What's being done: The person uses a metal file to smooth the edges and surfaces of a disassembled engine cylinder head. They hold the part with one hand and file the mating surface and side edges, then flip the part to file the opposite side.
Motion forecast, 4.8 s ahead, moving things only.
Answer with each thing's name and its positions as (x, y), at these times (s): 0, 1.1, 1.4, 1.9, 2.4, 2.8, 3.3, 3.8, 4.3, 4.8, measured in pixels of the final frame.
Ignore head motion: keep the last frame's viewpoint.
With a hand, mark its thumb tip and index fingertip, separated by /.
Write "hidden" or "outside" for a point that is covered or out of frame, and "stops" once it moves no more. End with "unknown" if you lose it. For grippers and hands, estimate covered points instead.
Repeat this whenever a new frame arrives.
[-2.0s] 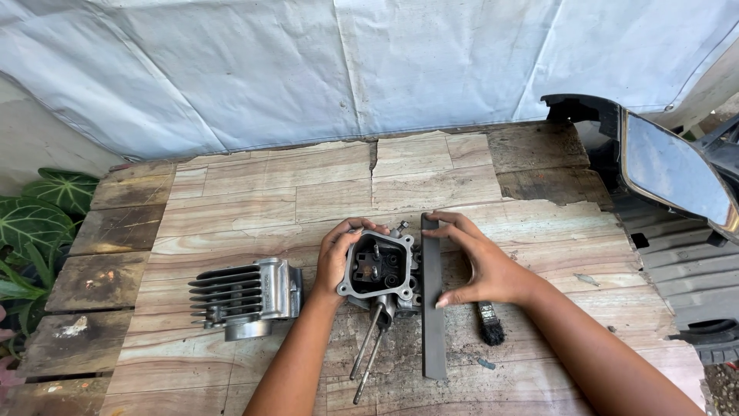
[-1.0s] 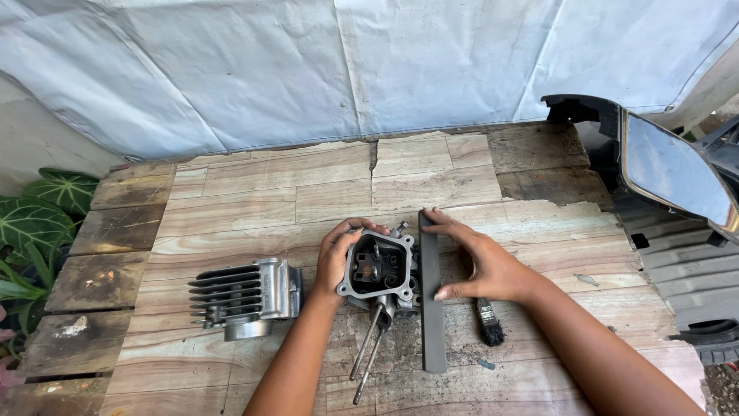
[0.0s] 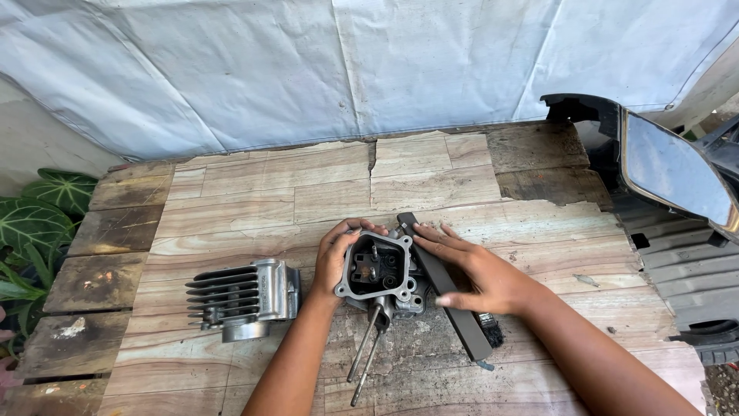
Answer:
flat metal file: (443, 287) (439, 282) (434, 272) (444, 291) (443, 286) (433, 283) (436, 283) (433, 279) (445, 289) (438, 286)
right hand: (428, 298)/(413, 243) (432, 265)/(409, 230) (432, 258)/(413, 221) (430, 286)/(412, 241) (435, 286)/(410, 238) (426, 301)/(411, 233) (424, 307)/(412, 233) (423, 294)/(412, 227) (445, 298)/(415, 246) (436, 297)/(412, 241)

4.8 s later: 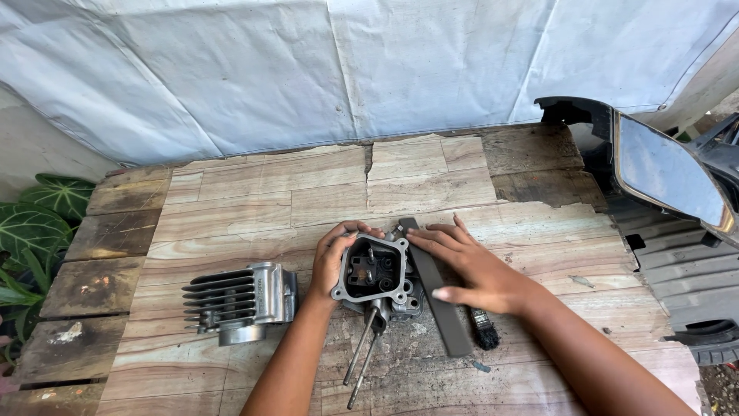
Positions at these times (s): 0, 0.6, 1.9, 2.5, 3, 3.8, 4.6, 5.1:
right hand: (432, 299)/(409, 243) (428, 327)/(409, 236) (432, 328)/(409, 239) (435, 318)/(414, 242) (431, 328)/(411, 244) (420, 314)/(411, 227) (422, 318)/(411, 234) (426, 325)/(411, 242)

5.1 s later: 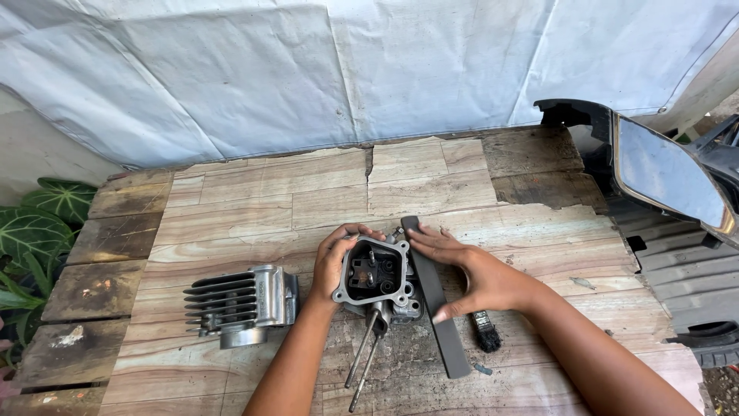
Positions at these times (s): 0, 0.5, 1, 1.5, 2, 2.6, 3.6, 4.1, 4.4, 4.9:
flat metal file: (434, 297) (433, 297) (433, 294) (434, 292) (432, 293) (433, 282) (430, 310) (433, 308) (426, 289) (430, 285)
right hand: (427, 327)/(411, 245) (422, 323)/(409, 244) (421, 311)/(408, 242) (418, 296)/(408, 240) (422, 310)/(407, 240) (425, 301)/(409, 231) (436, 333)/(410, 250) (435, 343)/(411, 251) (422, 331)/(409, 227) (425, 320)/(412, 222)

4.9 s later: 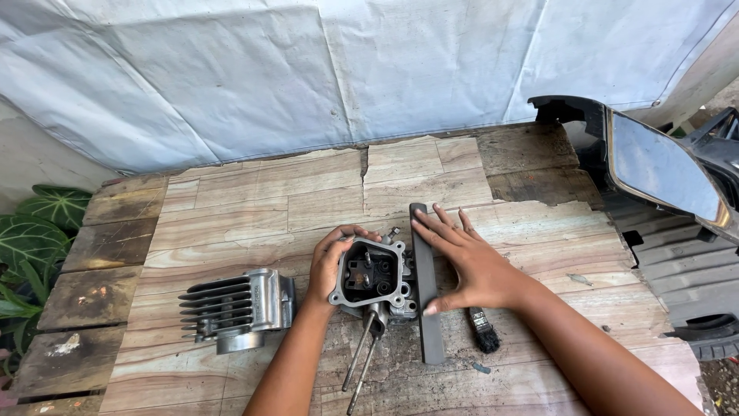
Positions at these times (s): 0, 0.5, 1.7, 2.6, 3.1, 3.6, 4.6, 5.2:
flat metal file: (426, 284) (426, 294) (429, 301) (423, 285) (428, 287) (423, 277) (425, 282) (424, 285)
right hand: (422, 320)/(408, 222) (422, 332)/(402, 227) (428, 341)/(403, 234) (417, 316)/(412, 235) (422, 305)/(410, 238) (419, 292)/(411, 229) (422, 296)/(410, 234) (423, 304)/(410, 238)

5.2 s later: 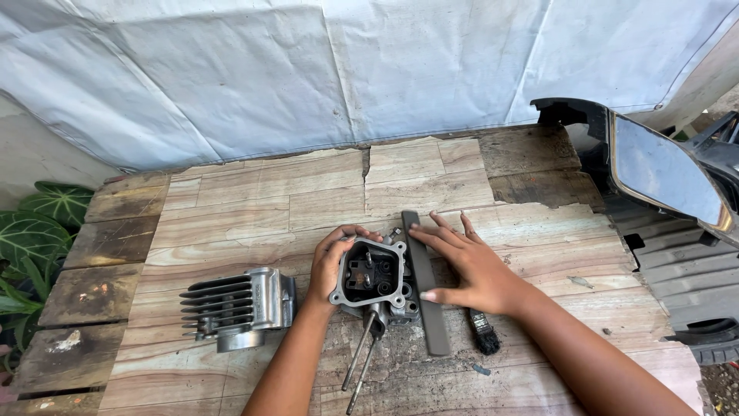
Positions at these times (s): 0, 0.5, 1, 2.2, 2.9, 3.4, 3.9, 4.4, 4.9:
right hand: (423, 303)/(411, 237) (421, 308)/(408, 243) (419, 305)/(412, 229) (415, 316)/(406, 238) (417, 303)/(410, 233) (429, 277)/(411, 234) (430, 275)/(406, 235) (426, 288)/(406, 244) (421, 288)/(410, 235)

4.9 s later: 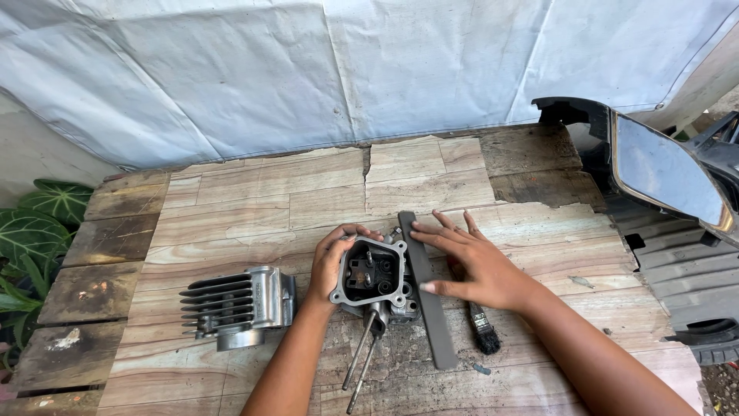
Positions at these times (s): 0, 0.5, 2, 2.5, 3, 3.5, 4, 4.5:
flat metal file: (426, 290) (426, 289) (441, 302) (426, 282) (437, 300) (431, 286) stops
right hand: (420, 287)/(410, 234) (418, 287)/(408, 236) (434, 283)/(408, 254) (420, 267)/(402, 231) (434, 279)/(406, 252) (426, 266)/(403, 237) (427, 284)/(400, 240) (426, 282)/(404, 244)

